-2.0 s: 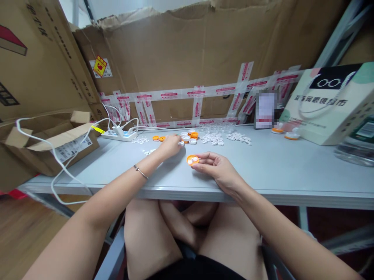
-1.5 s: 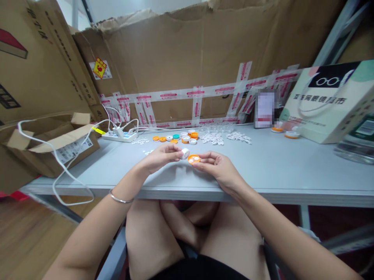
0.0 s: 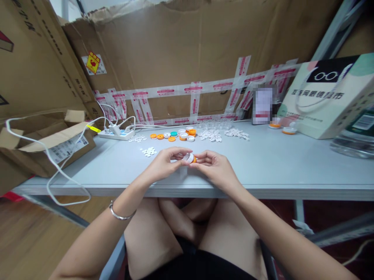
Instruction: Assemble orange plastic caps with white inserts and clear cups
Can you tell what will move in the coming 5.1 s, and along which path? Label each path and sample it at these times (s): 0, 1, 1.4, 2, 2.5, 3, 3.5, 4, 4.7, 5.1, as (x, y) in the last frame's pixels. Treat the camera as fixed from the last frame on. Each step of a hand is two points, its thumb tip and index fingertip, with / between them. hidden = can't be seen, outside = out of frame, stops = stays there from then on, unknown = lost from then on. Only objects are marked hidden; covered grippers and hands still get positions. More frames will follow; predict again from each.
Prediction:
left hand: (189, 162)/(194, 153) (189, 164)/(191, 157) (191, 160)/(189, 155) (188, 153)/(189, 155) (191, 158)/(192, 149) (186, 161)/(194, 156) (186, 160)/(197, 155) (186, 162)/(196, 153) (190, 162)/(196, 151) (192, 158)/(195, 151)
right hand: (188, 165)/(195, 160) (191, 167)/(195, 159) (189, 167)/(187, 155) (194, 158)/(192, 149) (190, 162)/(190, 153) (191, 164)/(192, 156) (191, 164)/(194, 156) (192, 165)/(195, 159) (190, 164)/(193, 155) (189, 164)/(194, 155)

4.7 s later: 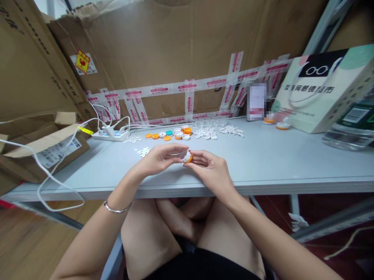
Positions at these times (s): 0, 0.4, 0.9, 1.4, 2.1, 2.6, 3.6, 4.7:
white ring insert: (186, 156) (185, 154) (169, 161) hidden hidden hidden hidden (168, 159)
left hand: (184, 161)/(190, 150) (186, 158)/(189, 150) (173, 163)/(174, 160) (188, 159)/(185, 159) (184, 163)/(183, 164) (183, 164)/(183, 165) (179, 164)/(182, 167) (173, 161)/(177, 157)

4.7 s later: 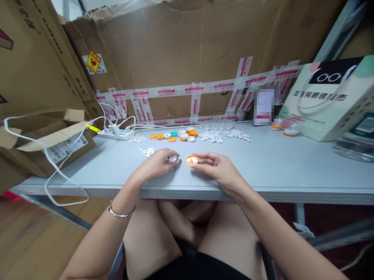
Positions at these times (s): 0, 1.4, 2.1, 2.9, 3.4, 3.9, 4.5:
white ring insert: (174, 159) (188, 160) (190, 162) (190, 163) (188, 163) (181, 161) (183, 162)
left hand: (179, 162)/(182, 158) (190, 166)/(189, 157) (189, 168)/(194, 160) (191, 169)/(195, 165) (192, 169)/(194, 163) (184, 165)/(188, 162) (186, 167)/(190, 154)
right hand: (192, 165)/(191, 156) (191, 168)/(190, 161) (191, 169)/(189, 161) (193, 167)/(193, 158) (191, 165)/(194, 157) (242, 130)/(240, 130) (240, 138)/(242, 141)

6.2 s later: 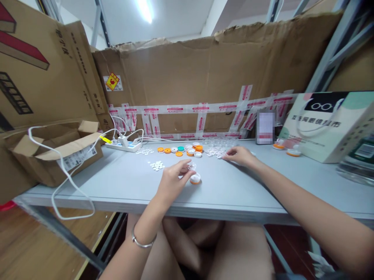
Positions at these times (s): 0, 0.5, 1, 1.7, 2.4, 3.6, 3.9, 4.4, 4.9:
white basket holder stem: (192, 166) (192, 167) (191, 169) (191, 165) (193, 168) (197, 169) (201, 171) stops
small white basket lid: hidden (228, 154) (211, 153) (200, 158) (196, 166) (198, 168) (202, 171) stops
left hand: (193, 172)/(193, 161) (194, 173)/(192, 166) (192, 172)/(193, 169) (190, 169)/(190, 161) (192, 172)/(194, 166) (193, 173)/(195, 171) (196, 175)/(196, 173) stops
right hand: (223, 158)/(228, 157) (224, 152)/(228, 152) (211, 154)/(211, 151) (200, 160)/(197, 156) (196, 172)/(195, 166) (199, 167)/(199, 169) (200, 166)/(204, 176) (220, 157)/(220, 155) (220, 156)/(220, 158)

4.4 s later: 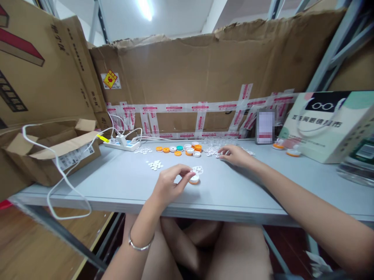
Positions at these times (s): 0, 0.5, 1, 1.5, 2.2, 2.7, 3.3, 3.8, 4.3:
small white basket lid: hidden hidden hidden (217, 159) (219, 153) (209, 153) (196, 168) (198, 173) (198, 164)
left hand: (192, 173)/(192, 175) (194, 175)/(194, 176) (194, 175)/(194, 175) (194, 175)/(194, 176) (193, 175)/(194, 176) (193, 174)/(193, 175) (191, 173)/(190, 175) (194, 176)/(194, 178) (194, 177)/(189, 166)
right hand: (219, 157)/(219, 155) (218, 156)/(219, 157) (221, 154)/(220, 155) (219, 162)/(217, 161) (221, 155)/(220, 152) (210, 156)/(207, 153) (199, 175)/(192, 166) (200, 180)/(199, 172) (199, 166)/(195, 162)

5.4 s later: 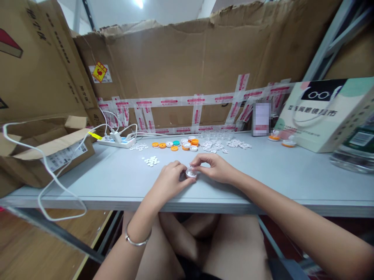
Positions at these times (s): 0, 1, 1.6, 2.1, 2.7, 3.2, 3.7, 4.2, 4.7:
orange plastic cap: (192, 176) (190, 176) (190, 172) (183, 167) (179, 162) (179, 164) (182, 166) stops
white ring insert: (192, 173) (190, 174) (190, 167) (184, 163) (179, 158) (179, 160) (183, 162) stops
white basket holder stem: (191, 168) (191, 169) (190, 159) (185, 157) stops
small white basket lid: hidden hidden (190, 158) (185, 154) (183, 154) (183, 155) (185, 155) hidden hidden
clear plastic cup: hidden hidden hidden hidden (201, 131) (183, 133) (185, 154) (184, 155) (184, 157)
left hand: (195, 179)/(190, 176) (195, 178)/(189, 180) (194, 172)/(194, 165) (189, 171)/(179, 157) (186, 166)/(177, 157) (185, 166)/(177, 157) (188, 168)/(180, 156) (188, 168)/(179, 157) (186, 167)/(182, 158)
right hand: (192, 169)/(192, 170) (192, 175)/(189, 163) (195, 169)/(194, 167) (190, 166)/(193, 166) (195, 129)/(194, 127) (185, 127)/(183, 127) (186, 151)/(180, 148) (186, 155)/(180, 152) (182, 156)/(187, 154)

